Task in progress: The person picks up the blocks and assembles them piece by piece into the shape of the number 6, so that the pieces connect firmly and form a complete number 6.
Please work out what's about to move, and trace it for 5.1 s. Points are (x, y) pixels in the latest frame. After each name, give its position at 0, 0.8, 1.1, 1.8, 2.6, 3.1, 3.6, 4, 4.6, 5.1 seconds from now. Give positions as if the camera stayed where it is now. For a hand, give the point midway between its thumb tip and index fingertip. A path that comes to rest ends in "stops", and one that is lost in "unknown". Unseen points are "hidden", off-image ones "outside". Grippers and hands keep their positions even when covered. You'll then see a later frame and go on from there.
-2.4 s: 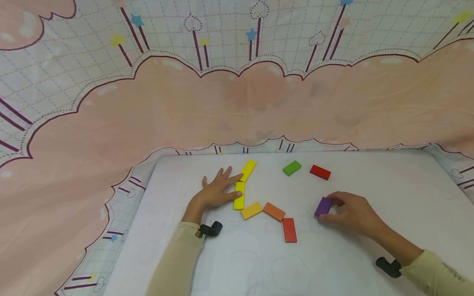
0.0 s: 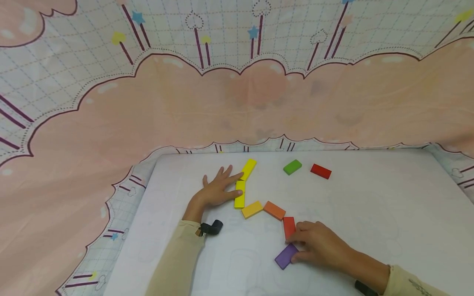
dark red block: (321, 171) (321, 171) (321, 171) (321, 171) (321, 171) (321, 171) (321, 171) (317, 174) (301, 189) (288, 203)
right hand: (283, 253) (282, 250) (287, 228) (289, 228) (308, 183) (316, 173) (317, 174) (312, 177) (297, 192) (284, 207)

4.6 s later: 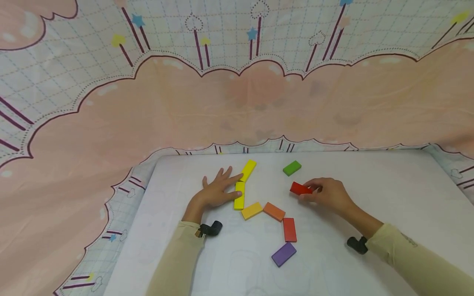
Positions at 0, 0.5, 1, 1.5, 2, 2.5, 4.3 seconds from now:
purple block: (284, 254) (284, 254) (284, 254) (284, 254) (284, 254) (284, 254) (275, 248)
dark red block: (301, 190) (288, 203) (273, 220) (262, 231) (252, 240) stops
right hand: (296, 192) (283, 207) (270, 224) (259, 236) (249, 246) (247, 247) (273, 233)

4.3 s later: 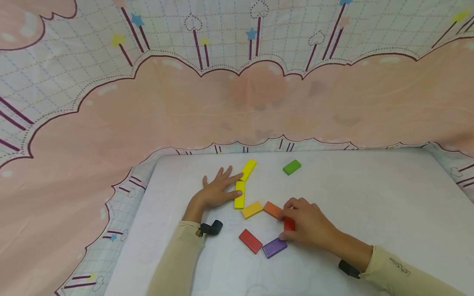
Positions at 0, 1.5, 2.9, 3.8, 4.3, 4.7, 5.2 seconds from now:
green block: (292, 167) (292, 167) (292, 167) (292, 167) (291, 166) (286, 173) (255, 197)
right hand: (273, 232) (271, 247) (255, 237) (289, 170) (288, 169) (281, 175) (250, 201)

